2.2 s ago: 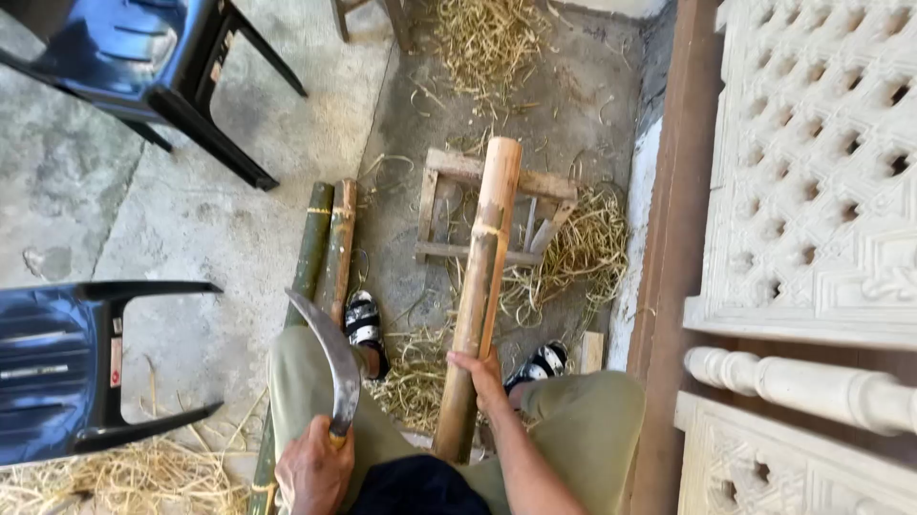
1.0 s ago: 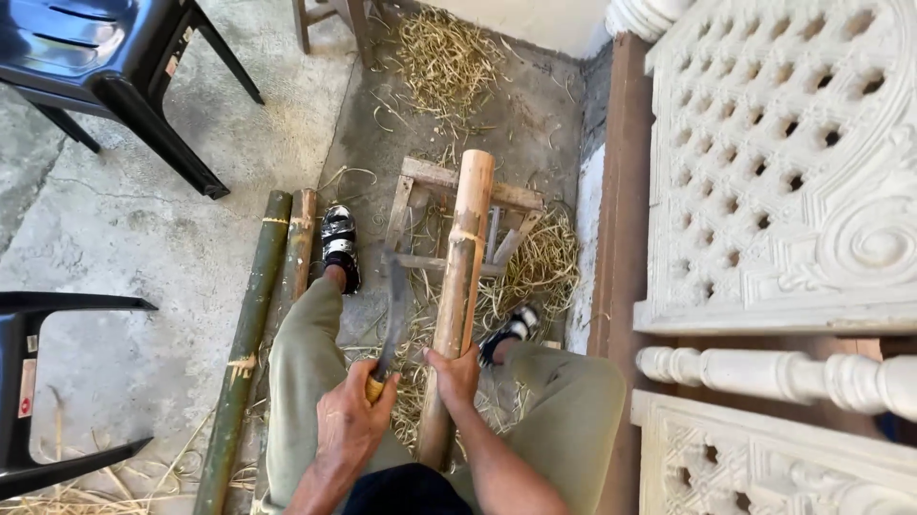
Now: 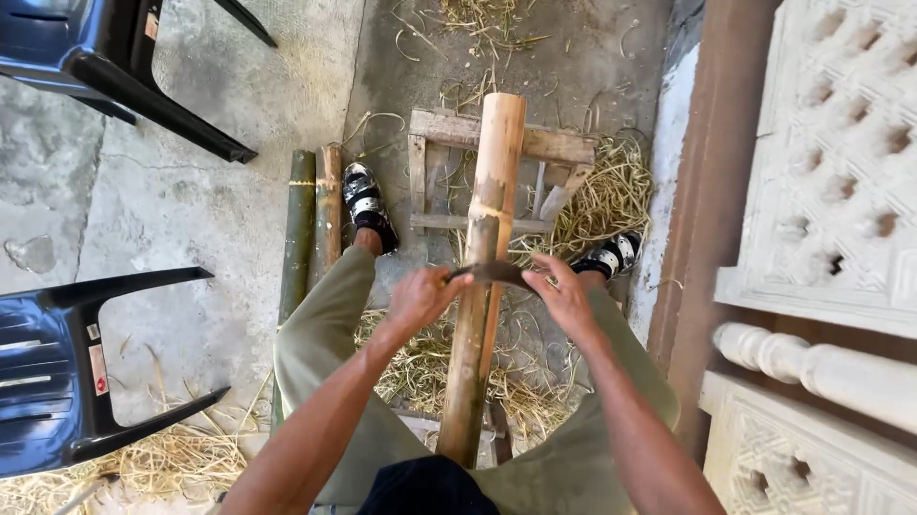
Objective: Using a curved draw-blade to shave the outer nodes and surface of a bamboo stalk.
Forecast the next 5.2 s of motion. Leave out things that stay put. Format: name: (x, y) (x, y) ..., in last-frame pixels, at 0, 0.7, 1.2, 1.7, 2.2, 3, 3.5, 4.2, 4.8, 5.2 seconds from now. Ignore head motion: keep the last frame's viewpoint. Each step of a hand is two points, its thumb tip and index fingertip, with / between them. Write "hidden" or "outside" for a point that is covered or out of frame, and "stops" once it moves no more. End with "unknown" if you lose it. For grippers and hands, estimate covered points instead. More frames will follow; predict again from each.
curved blade with yellow handle: (484, 270) (496, 189) (500, 203) (496, 217) (462, 401) (494, 160) (483, 256) (482, 219) (490, 183) (486, 249)
left hand: (467, 281)/(447, 295) (480, 197)/(459, 208) (485, 206)/(465, 219) (480, 223)/(456, 231) (447, 404)/(423, 404) (484, 167)/(460, 174) (469, 267)/(444, 275) (467, 230)/(444, 233) (476, 192)/(452, 192) (473, 262)/(449, 255)
right hand: (530, 273)/(537, 252) (519, 195)/(531, 206) (520, 212)/(531, 216) (516, 228)/(529, 238) (485, 416)/(494, 429) (513, 169)/(528, 181) (501, 268)/(516, 277) (508, 228)/(521, 230) (511, 197)/(527, 208) (502, 265)/(516, 270)

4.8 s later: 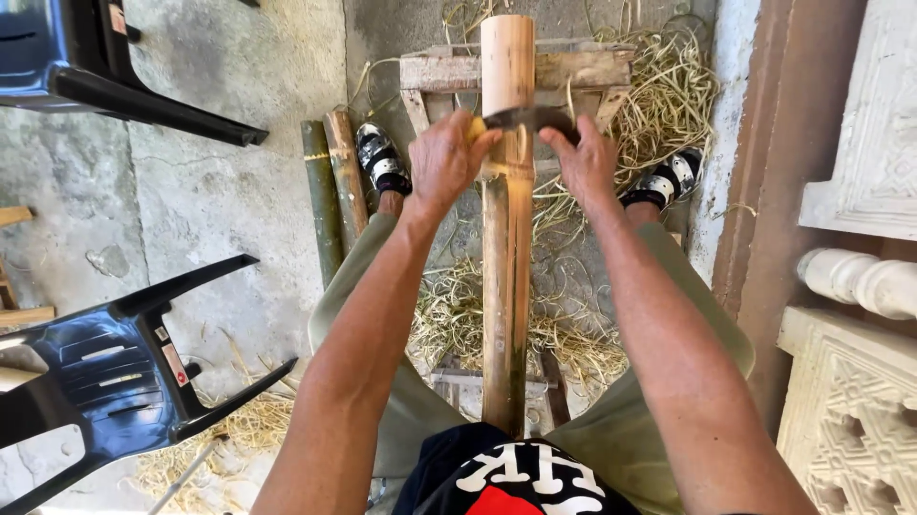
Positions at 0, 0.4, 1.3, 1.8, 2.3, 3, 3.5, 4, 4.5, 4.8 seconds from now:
curved blade with yellow handle: (517, 116) (521, 199) (532, 81) (524, 180) (521, 351) (531, 103) (537, 218) (523, 351) (528, 101) (533, 178)
left hand: (500, 132)/(472, 137) (506, 220)/(478, 214) (515, 95)/(486, 98) (512, 194)/(483, 189) (509, 369)/(483, 366) (519, 114)/(496, 109) (520, 233)/(500, 228) (512, 371)/(497, 350) (519, 114)/(494, 112) (521, 185)/(502, 187)
right hand: (545, 130)/(568, 139) (543, 214)/(563, 215) (552, 86)/(566, 87) (540, 189)/(564, 192) (546, 357)/(550, 360) (556, 110)/(581, 113) (561, 228)/(579, 233) (553, 371)/(568, 377) (553, 116)/(579, 115) (558, 184)/(584, 189)

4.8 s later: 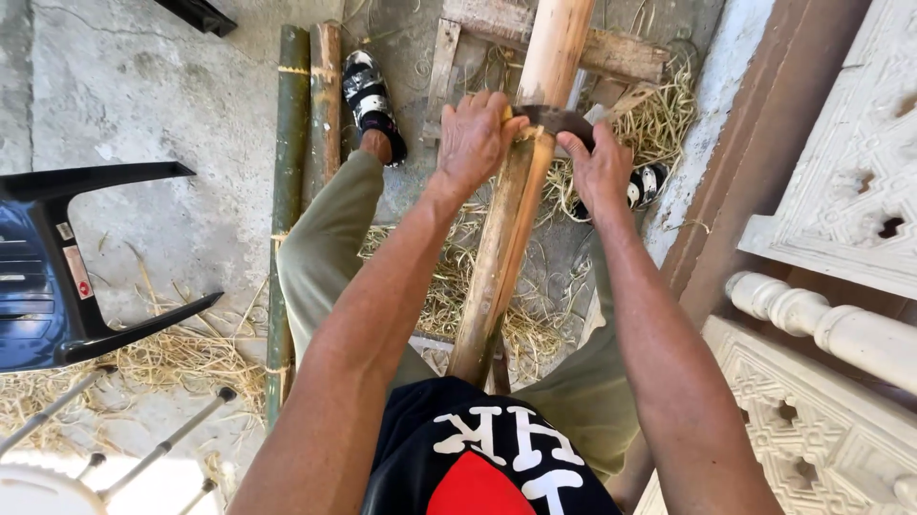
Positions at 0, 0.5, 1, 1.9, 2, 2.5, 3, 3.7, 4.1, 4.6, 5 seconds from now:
curved blade with yellow handle: (539, 116) (525, 181) (540, 59) (497, 256) (488, 266) (547, 32) (531, 131) (548, 26) (529, 80) (536, 77) (552, 1)
left hand: (528, 119)/(506, 118) (509, 183)/(487, 180) (528, 65)/(511, 52) (480, 257)/(467, 243) (477, 262)/(464, 252) (530, 37)/(511, 36) (514, 138)/(494, 144) (532, 33)/(515, 33) (511, 90)/(495, 100) (520, 83)/(500, 90) (537, 10)/(519, 1)
right hand: (561, 128)/(582, 141) (546, 196)/(560, 214) (564, 73)/(583, 83) (518, 276)/(529, 285) (504, 298)/(517, 309) (574, 43)/(596, 51) (553, 142)/(570, 153) (573, 35)/(593, 46) (554, 94)/(582, 101) (568, 88)/(583, 100) (581, 8)/(596, 10)

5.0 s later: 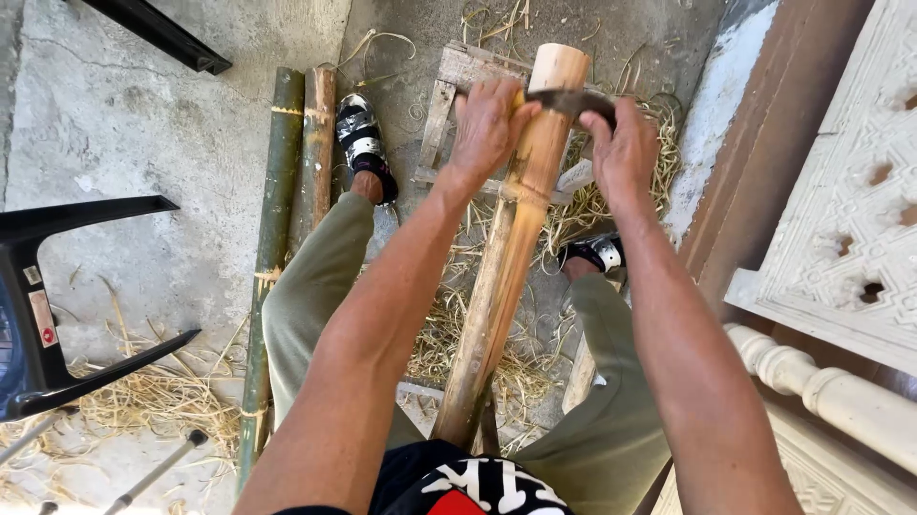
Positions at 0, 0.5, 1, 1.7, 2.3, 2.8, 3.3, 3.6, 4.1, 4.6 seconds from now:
curved blade with yellow handle: (556, 100) (568, 79) (530, 207) (509, 304) (544, 186) (504, 320) (519, 236) (521, 235) (491, 405) (543, 219)
left hand: (542, 108)/(524, 96) (552, 87)/(532, 76) (510, 222)/(498, 224) (492, 308)/(475, 294) (528, 196)/(502, 186) (490, 331)/(467, 317) (504, 246)/(481, 230) (502, 246)/(482, 232) (475, 416)/(465, 386) (525, 221)/(503, 207)
right hand: (584, 110)/(597, 111) (589, 101)/(605, 109) (555, 244)/(558, 257) (532, 322)/(538, 336) (563, 198)/(578, 209) (528, 333)/(542, 343) (544, 251)/(558, 257) (542, 249)/(554, 247) (513, 420)/(526, 427) (560, 239)/(576, 234)

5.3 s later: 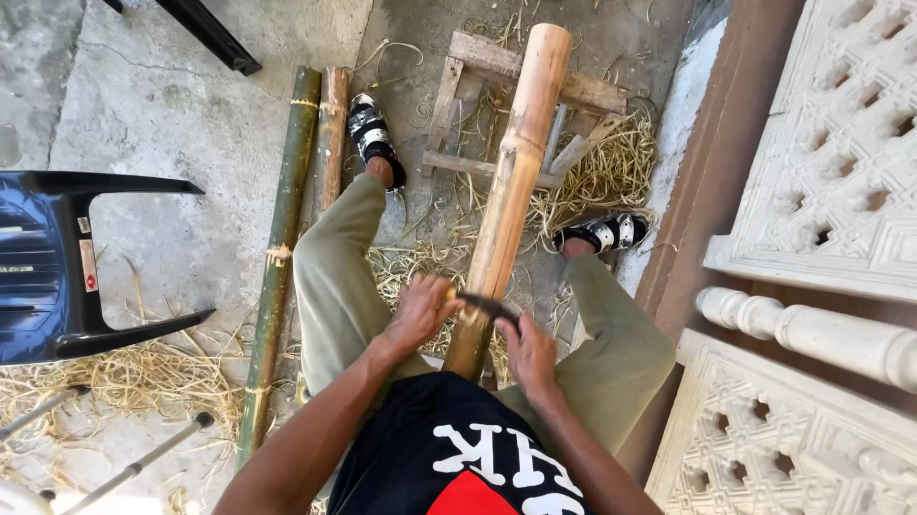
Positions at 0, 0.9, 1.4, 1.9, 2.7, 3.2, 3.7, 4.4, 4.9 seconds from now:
curved blade with yellow handle: (480, 302) (507, 216) (490, 238) (515, 170) (489, 207) (504, 185) (456, 300) (492, 202) (433, 261)
left hand: (463, 303)/(450, 296) (490, 216)/(477, 215) (472, 239)/(460, 228) (499, 169)/(483, 165) (471, 206)/(459, 199) (485, 185)/(473, 187) (438, 300)/(427, 288) (475, 202)/(464, 197) (399, 292)/(387, 295)
right hand: (500, 324)/(516, 336) (525, 232)/(542, 246) (508, 253)/(529, 264) (531, 186)/(552, 197) (508, 224)/(521, 233) (521, 201)/(541, 213) (469, 324)/(486, 332) (512, 219)/(529, 231) (540, 303)/(545, 303)

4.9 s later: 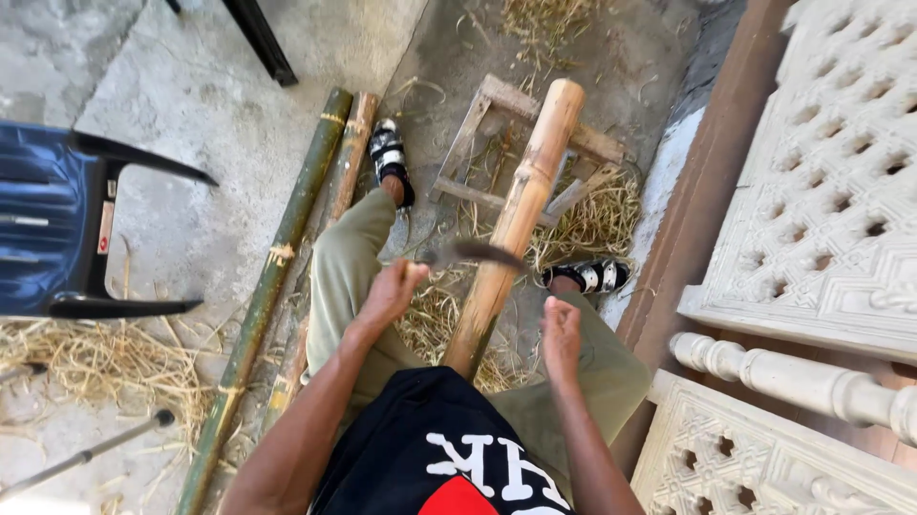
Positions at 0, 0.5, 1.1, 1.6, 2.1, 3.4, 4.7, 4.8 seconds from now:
curved blade with yellow handle: (461, 250) (388, 192) (422, 180) (436, 190) (426, 192) (502, 193) (575, 125) (581, 117)
pale shaved bamboo stalk: (514, 227) (512, 231) (518, 232) (512, 244) (518, 231) (525, 234) (542, 196) (542, 196)
left hand: (430, 271)/(414, 276) (353, 245)/(343, 259) (376, 227)/(366, 239) (394, 219)/(381, 233) (387, 235)/(372, 248) (465, 213)/(449, 225) (568, 124)/(548, 117) (577, 115)/(557, 105)
right hand: (548, 300)/(550, 305) (464, 290)/(511, 291) (476, 280)/(512, 286) (480, 297)/(482, 289) (478, 281)/(515, 284) (500, 273)/(512, 281) (583, 142)/(582, 158) (588, 134)/(587, 153)

